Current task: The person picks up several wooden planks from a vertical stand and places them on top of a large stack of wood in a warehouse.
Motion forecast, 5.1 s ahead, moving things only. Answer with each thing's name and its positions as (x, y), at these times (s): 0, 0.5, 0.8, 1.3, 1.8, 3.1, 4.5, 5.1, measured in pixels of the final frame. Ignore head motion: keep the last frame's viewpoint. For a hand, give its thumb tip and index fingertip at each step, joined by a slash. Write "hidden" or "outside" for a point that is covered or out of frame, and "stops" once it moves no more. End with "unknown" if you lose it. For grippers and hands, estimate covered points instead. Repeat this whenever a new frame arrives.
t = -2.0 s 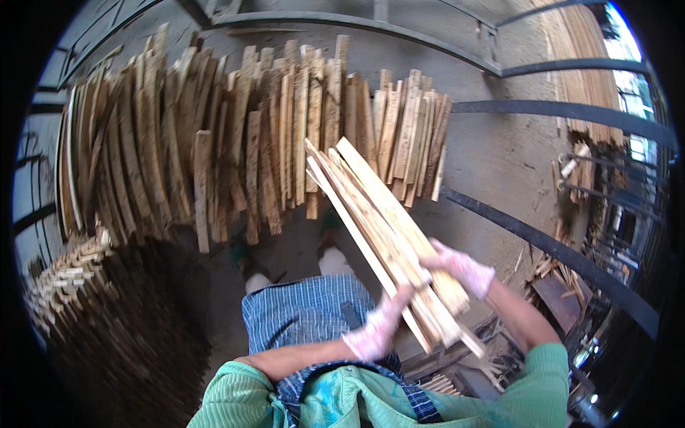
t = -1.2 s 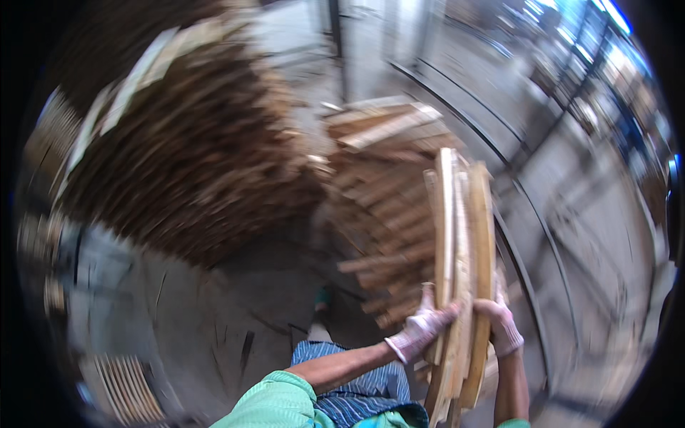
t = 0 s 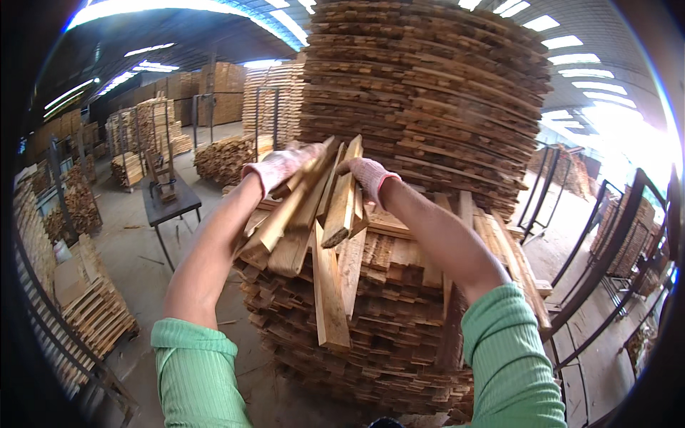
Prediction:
bundle of wooden planks: (319, 203) (302, 224) (305, 217) (296, 207) (277, 203) (282, 203) (298, 215) (308, 221)
wide tan plank: hidden (416, 204) (523, 232) (554, 265) (535, 276) (553, 269) hidden hidden
tan plank: hidden hidden hidden hidden hidden hidden (427, 214) (345, 227)
long orange-brown plank: (327, 278) (314, 274) (314, 274) (314, 274) (314, 274) (314, 274) (285, 279) (322, 283)
left hand: (322, 158)/(317, 160) (323, 221)/(304, 186) (316, 218)/(299, 184) (318, 210)/(294, 181) (287, 209)/(276, 182) (284, 212)/(274, 180) (320, 211)/(302, 183) (296, 185)/(286, 194)
right hand: (339, 168)/(340, 176) (390, 170)/(389, 181) (506, 210)/(507, 199) (548, 245)/(543, 258) (523, 258)/(528, 244) (535, 257)/(536, 240) (392, 180)/(392, 180) (313, 199)/(315, 195)

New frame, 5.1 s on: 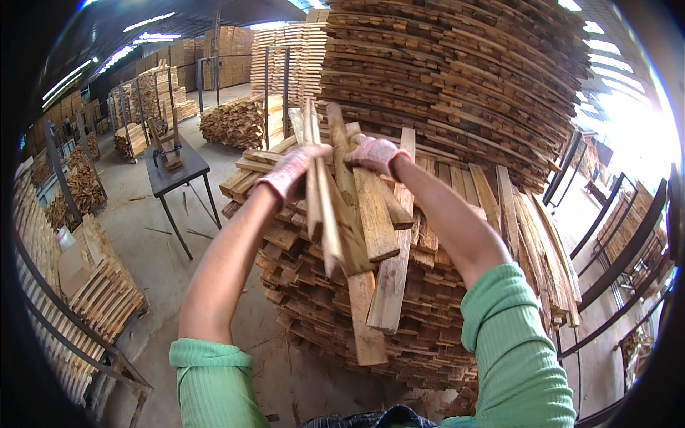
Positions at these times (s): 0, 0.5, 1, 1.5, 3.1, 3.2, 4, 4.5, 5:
bundle of wooden planks: (332, 193) (321, 192) (283, 171) (282, 168) (309, 169) (320, 163) stops
dark bark-edged plank: (508, 225) (508, 225) (508, 225) (508, 225) (560, 281) (560, 281) (541, 304) (589, 232) (509, 174)
long yellowish planks: hidden hidden hidden hidden (471, 265) (471, 265) (487, 265) (493, 254) (449, 233)
tan plank: (369, 198) (467, 159) (590, 267) (553, 265) hidden hidden hidden hidden hidden
left hand: (319, 151)/(304, 160) (340, 169)/(320, 149) (316, 163)/(299, 145) (307, 172)/(288, 128) (366, 132)/(363, 108) (388, 140)/(386, 120) (517, 214)/(504, 206) (520, 200)/(506, 186) (428, 35)/(397, 43)
right hand: (333, 165)/(334, 161) (426, 120)/(424, 101) (582, 236)/(580, 217) (543, 234)/(539, 227) (535, 233)/(530, 208) (535, 230)/(530, 205) (543, 235)/(541, 233) (569, 178)/(565, 149) (499, 173)/(482, 156)

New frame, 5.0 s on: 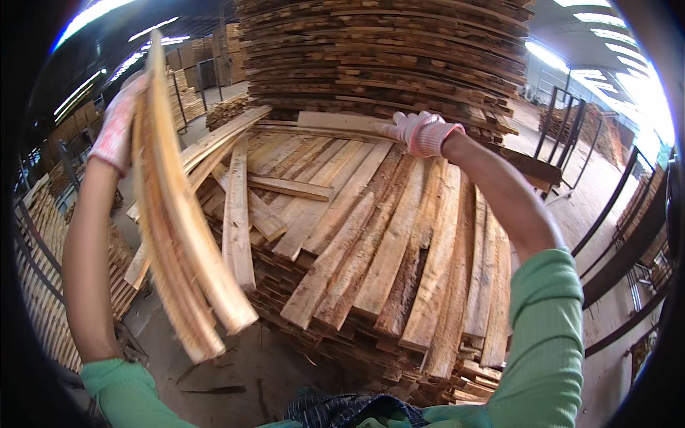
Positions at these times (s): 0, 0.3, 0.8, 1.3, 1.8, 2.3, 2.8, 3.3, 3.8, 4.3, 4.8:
dark bark-edged plank: (428, 139) (415, 153) (409, 149) stops
long yellowish planks: (177, 209) (84, 244) (111, 261) (355, 359) (362, 309) (360, 297) (370, 285) (389, 217) (350, 237) (349, 228) (351, 242)
left hand: (150, 71)/(162, 76) (65, 155)/(80, 151) (93, 253)/(78, 224) (289, 378)/(308, 385) (337, 315)/(360, 322) (327, 302)/(352, 309) (327, 284)/(353, 286) (336, 235)/(378, 227) (352, 256)/(392, 242) (409, 259)/(420, 237) (378, 302)/(400, 292)
right hand: (410, 140)/(384, 121) (390, 153)/(378, 138) (388, 150)/(376, 127) (472, 215)/(469, 195) (474, 230)/(473, 208) (423, 252)/(409, 228) (414, 252)/(400, 228) (507, 239)/(493, 225) (486, 304)/(483, 258) (479, 289)/(466, 244) (490, 298)/(471, 258)

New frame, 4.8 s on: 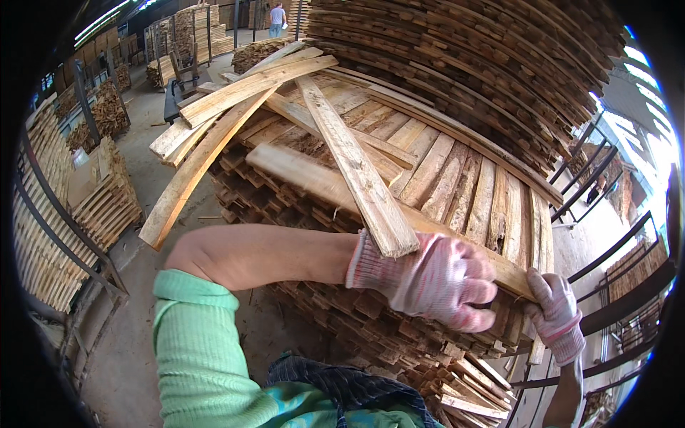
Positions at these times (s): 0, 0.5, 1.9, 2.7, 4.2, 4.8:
bundle of wooden planks: (236, 98) (236, 98) (217, 105) (219, 102) (260, 88) (201, 66)
long pale plank: (353, 160) (353, 160) (367, 155) (313, 117) (381, 137) (381, 137)
long yellowish planks: (407, 219) (421, 207) (431, 191) stops
long orange-brown plank: (201, 160) (201, 160) (178, 173) (195, 164) (232, 98) (391, 187)
left hand: (461, 296)/(491, 291) (327, 330)/(349, 318) (212, 129)/(230, 133) (223, 140)/(243, 129) (271, 101)/(273, 75) (213, 63)/(226, 52)
right hand: (533, 308)/(534, 267) (528, 301)/(534, 264) (325, 115)/(338, 97) (293, 78)/(308, 65) (319, 35)/(324, 34) (400, 92)/(411, 87)

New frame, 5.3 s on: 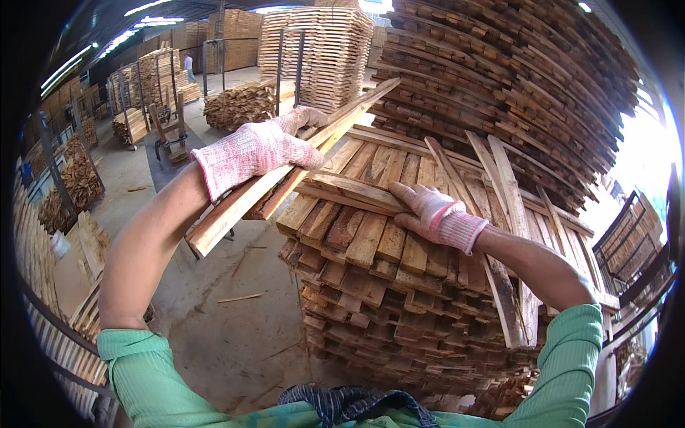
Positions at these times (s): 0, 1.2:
bundle of wooden planks: (294, 163) (330, 183)
narrow plank with bark patch: (479, 241) (459, 215)
left hand: (320, 159)/(322, 131) (351, 173)/(349, 145)
right hand: (397, 217)/(394, 184) (424, 163)/(431, 152)

